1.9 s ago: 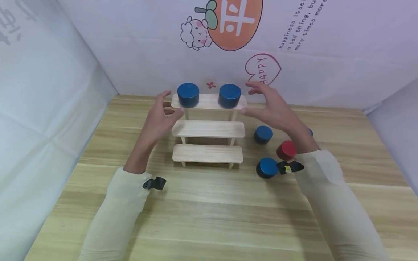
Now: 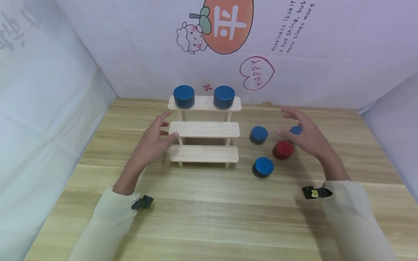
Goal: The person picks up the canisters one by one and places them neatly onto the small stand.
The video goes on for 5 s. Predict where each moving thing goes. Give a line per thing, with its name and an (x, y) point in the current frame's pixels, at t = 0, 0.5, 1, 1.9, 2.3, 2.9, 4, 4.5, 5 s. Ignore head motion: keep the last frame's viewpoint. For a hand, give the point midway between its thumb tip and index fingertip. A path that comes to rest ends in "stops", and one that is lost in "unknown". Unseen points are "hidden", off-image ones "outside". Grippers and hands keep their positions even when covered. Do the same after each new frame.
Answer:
right hand: (284, 119) (292, 123) (302, 128) (308, 129) (311, 130) (309, 131) (300, 132) stops

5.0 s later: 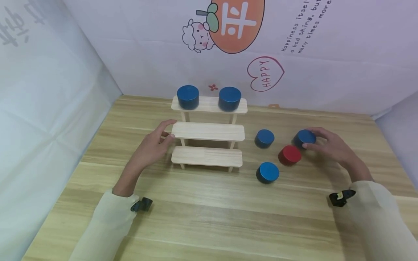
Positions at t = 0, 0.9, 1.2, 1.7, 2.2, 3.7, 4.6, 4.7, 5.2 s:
blue round canister: (305, 139) (301, 137) (296, 135) (286, 134) (279, 133) (247, 132) (232, 132) (231, 132) (215, 133)
right hand: (308, 136) (304, 134) (300, 133) (289, 132) (280, 130) (251, 129) (233, 129) (232, 130) (216, 131)

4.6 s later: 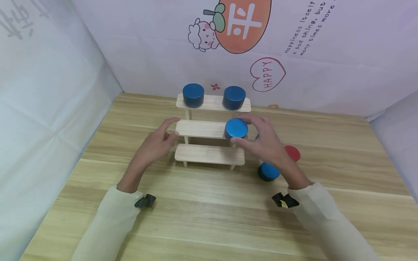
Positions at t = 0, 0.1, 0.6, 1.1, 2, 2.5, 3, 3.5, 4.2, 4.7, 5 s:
blue round canister: (236, 130) (235, 131) (220, 131) (210, 129) (194, 123) stops
right hand: (238, 128) (236, 128) (221, 129) (211, 126) (195, 121) (195, 121) (195, 121) (197, 121) (210, 124) (223, 126) (228, 129)

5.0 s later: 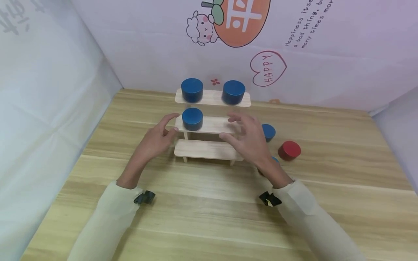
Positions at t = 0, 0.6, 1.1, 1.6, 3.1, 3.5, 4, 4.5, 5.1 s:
right hand: (227, 124) (242, 125) (256, 125) (271, 124) (301, 136) (300, 139) (295, 145) (295, 147) (293, 149)

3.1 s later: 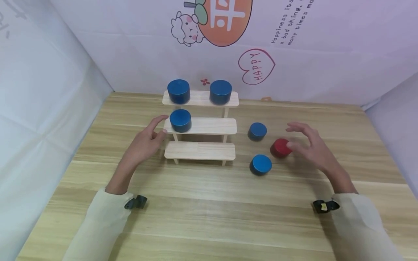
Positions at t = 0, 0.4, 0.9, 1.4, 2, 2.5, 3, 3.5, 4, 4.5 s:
red round canister: (281, 148) (281, 148) (281, 148) (281, 148) (282, 148) (283, 148) (285, 142) (284, 138) (277, 135) (273, 134)
right hand: (291, 134) (291, 136) (286, 143) (286, 145) (284, 147) (284, 147) (288, 141) (285, 137) (279, 134) (275, 133)

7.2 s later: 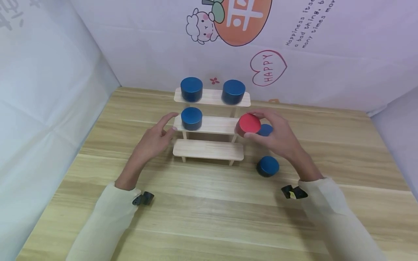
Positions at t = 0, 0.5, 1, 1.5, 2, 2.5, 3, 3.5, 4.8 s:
red round canister: (248, 125) (240, 124) (236, 122) (233, 121) stops
left hand: (181, 120) (181, 120) (181, 120) (181, 119) (181, 120) (181, 119) (181, 120) (181, 120) (180, 132)
right hand: (251, 123) (242, 122) (238, 120) (235, 118) (234, 118) (235, 118) (241, 119) (250, 122) (265, 135)

